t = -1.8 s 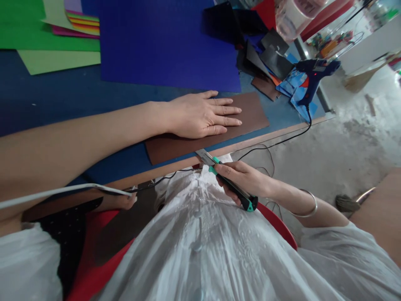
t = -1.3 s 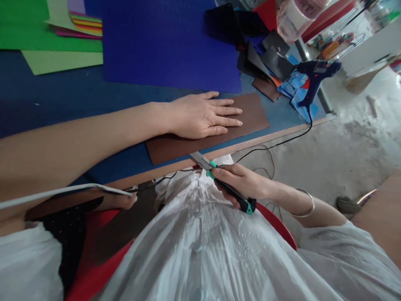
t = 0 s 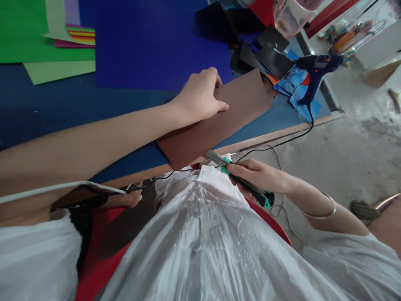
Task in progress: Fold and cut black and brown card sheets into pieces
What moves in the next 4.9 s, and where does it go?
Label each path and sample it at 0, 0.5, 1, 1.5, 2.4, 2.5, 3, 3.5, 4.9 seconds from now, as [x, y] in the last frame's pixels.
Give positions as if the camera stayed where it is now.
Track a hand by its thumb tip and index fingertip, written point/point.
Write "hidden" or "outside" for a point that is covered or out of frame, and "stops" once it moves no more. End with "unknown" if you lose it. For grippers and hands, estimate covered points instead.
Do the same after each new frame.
black and green utility knife: [242, 180] [249, 173] [245, 172] [242, 175] [235, 178] [233, 177] [231, 180] [225, 178] [283, 95]
brown card strip: [216, 118] [226, 116] [225, 116] [225, 116] [225, 116] [224, 115] [226, 116] [225, 116] [216, 116]
left hand: [229, 106]/[226, 85] [229, 126]/[246, 119] [216, 137]/[234, 128] [217, 138]/[234, 127] [218, 141]/[232, 128] [218, 141]/[232, 128] [217, 138]/[233, 127] [217, 140]/[233, 128] [211, 132]/[208, 83]
right hand: [222, 165]/[235, 184] [230, 158]/[241, 177] [227, 157]/[239, 177] [224, 160]/[238, 181] [216, 166]/[229, 184] [215, 166]/[228, 185] [210, 168]/[226, 187] [206, 169]/[224, 189] [279, 103]/[280, 102]

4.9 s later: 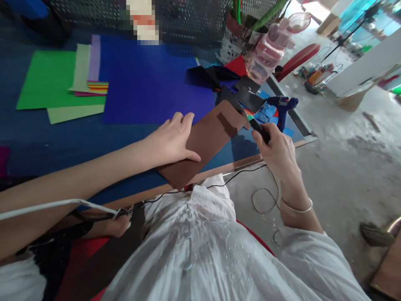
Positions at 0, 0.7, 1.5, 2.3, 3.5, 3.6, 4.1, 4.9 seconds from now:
black and green utility knife: [257, 126] [239, 101] hidden hidden hidden hidden [237, 106] [237, 106]
brown card strip: [203, 144] [138, 115] [144, 114] [150, 88] [157, 75] [153, 75] [97, 81] [82, 74]
brown card strip: hidden [135, 118] [136, 113] [143, 112] stops
left hand: [198, 158]/[195, 118] [126, 99]/[120, 99] [113, 95]/[117, 81] [62, 44]/[75, 57] [162, 142]/[173, 130] [163, 140]/[174, 129] [142, 102]/[145, 97] [142, 108]/[138, 89]
right hand: [253, 133]/[256, 131] [239, 111]/[243, 104] [192, 97]/[194, 102] [206, 81]/[201, 84] [208, 72]/[201, 73] [206, 73]/[200, 74] [180, 92]/[177, 94] [176, 120]/[168, 109]

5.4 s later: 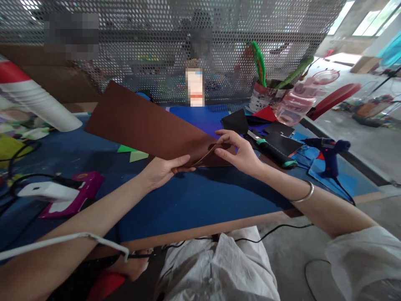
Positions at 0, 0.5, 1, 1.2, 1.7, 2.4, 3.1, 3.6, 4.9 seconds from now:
brown card strip: [152, 127] [152, 130] [164, 118] [159, 114] [164, 121] [155, 120] [150, 114] [137, 119] [136, 122]
left hand: [195, 157]/[195, 142] [200, 171]/[199, 155] [199, 160]/[198, 154] [200, 161]/[199, 154] [202, 166]/[200, 151] [191, 152]/[188, 146] [199, 160]/[196, 148] [193, 155]/[187, 143] [187, 150]/[183, 133]
right hand: [213, 151]/[216, 145] [214, 149]/[212, 146] [211, 153]/[219, 157] [210, 153]/[223, 159] [209, 152]/[227, 163] [207, 162]/[206, 146] [210, 152]/[219, 156] [212, 148]/[215, 153] [216, 145]/[217, 153]

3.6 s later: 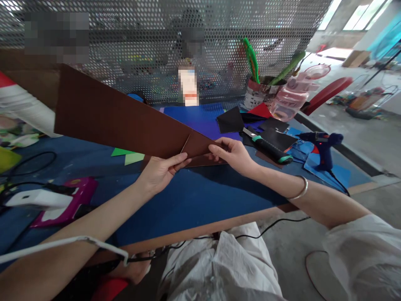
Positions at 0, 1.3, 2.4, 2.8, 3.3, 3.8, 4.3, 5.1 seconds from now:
brown card strip: [128, 121] [128, 124] [123, 122] [124, 122] [126, 122] [124, 122] [125, 121] [145, 116]
left hand: [188, 155]/[182, 143] [182, 151]/[177, 133] [180, 148]/[173, 144] [181, 147]/[173, 144] [180, 148]/[173, 138] [178, 147]/[168, 143] [178, 148]/[171, 142] [195, 161]/[189, 145]
right hand: [207, 147]/[211, 151] [211, 144]/[213, 151] [213, 144]/[216, 149] [213, 144]/[216, 150] [216, 140]/[218, 151] [225, 128]/[218, 141] [214, 142]/[216, 147] [208, 147]/[210, 153]

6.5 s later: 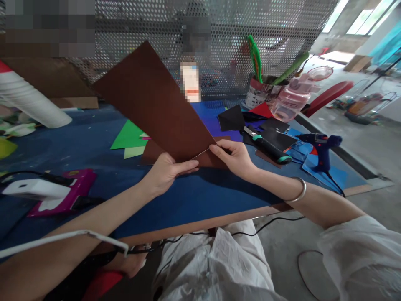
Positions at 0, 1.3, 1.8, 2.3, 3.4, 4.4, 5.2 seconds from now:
brown card strip: [159, 105] [180, 104] [178, 101] [173, 103] [158, 113] [139, 107] [135, 105]
left hand: [203, 162]/[199, 152] [196, 152]/[192, 156] [199, 155]/[195, 154] [198, 155]/[194, 156] [201, 160]/[196, 146] [199, 155]/[191, 143] [195, 153]/[187, 140]
right hand: [209, 145]/[211, 155] [213, 139]/[221, 151] [213, 139]/[219, 151] [211, 141]/[216, 152] [205, 150]/[207, 159] [202, 155]/[205, 158] [203, 151]/[208, 158]

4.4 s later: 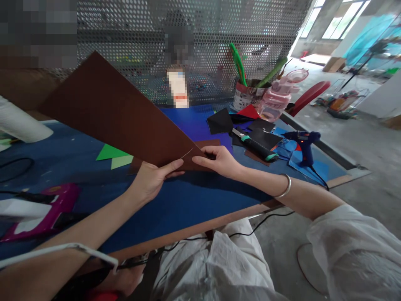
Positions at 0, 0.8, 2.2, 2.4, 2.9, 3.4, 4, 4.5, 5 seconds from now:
brown card strip: [122, 117] [118, 115] [168, 161] stops
left hand: [188, 160]/[180, 149] [184, 158]/[176, 146] [193, 183]/[197, 183] [191, 182]/[200, 177] [194, 184]/[197, 182] [196, 186]/[196, 184] [196, 190]/[200, 184] [195, 188]/[200, 182] [196, 187]/[198, 181]
right hand: [190, 159]/[195, 163] [191, 156]/[198, 162] [201, 165]/[212, 169] [203, 165]/[213, 169] [204, 165]/[208, 164] [201, 174]/[205, 174] [209, 170]/[215, 171] [224, 166]/[229, 166] [204, 170]/[206, 169]

